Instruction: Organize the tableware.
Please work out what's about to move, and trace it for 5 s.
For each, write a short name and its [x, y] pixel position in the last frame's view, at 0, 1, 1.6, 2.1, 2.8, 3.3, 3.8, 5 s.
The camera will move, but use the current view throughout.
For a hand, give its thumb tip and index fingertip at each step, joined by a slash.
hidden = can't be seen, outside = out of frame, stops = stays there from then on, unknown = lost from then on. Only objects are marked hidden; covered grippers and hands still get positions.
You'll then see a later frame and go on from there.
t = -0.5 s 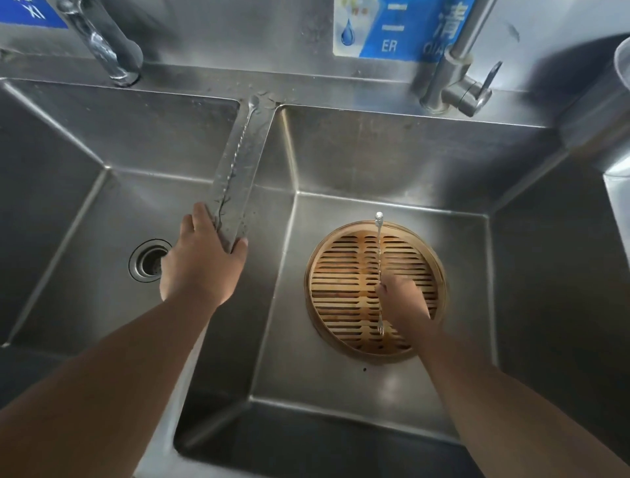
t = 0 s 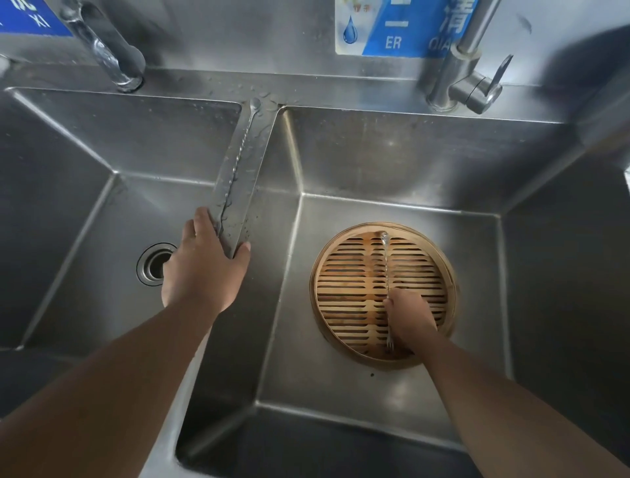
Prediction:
twisted metal bar spoon: [236, 166] [236, 166] [236, 166] [236, 166] [236, 166] [236, 166] [236, 166] [318, 216]
left hand: [245, 241]/[213, 229] [245, 241]/[215, 229] [246, 240]/[215, 230] [246, 241]/[216, 233] [245, 239]/[205, 213] [249, 253]/[206, 218] [250, 258]/[210, 222] [247, 244]/[202, 214]
right hand: [393, 298]/[390, 307] [396, 297]/[392, 309] [398, 298]/[399, 311] [398, 302]/[397, 311] [357, 251]/[362, 260] [213, 158]/[259, 186] [225, 180]/[264, 187] [318, 224]/[320, 233]

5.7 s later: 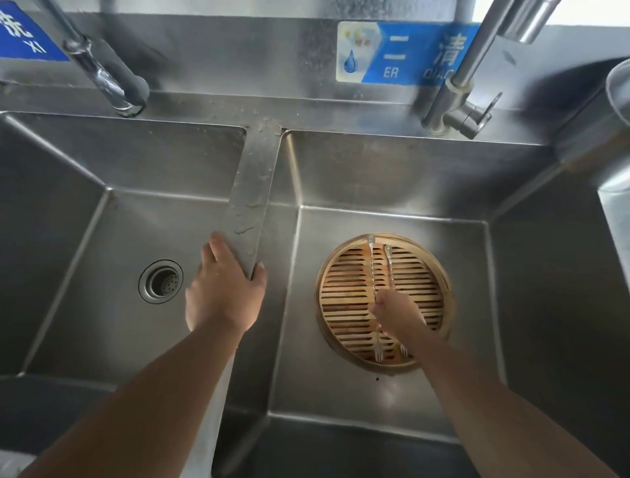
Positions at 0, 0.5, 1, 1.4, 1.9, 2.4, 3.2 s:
left hand: [259, 262]/[221, 240] [259, 261]/[223, 242] [261, 261]/[227, 247] stops

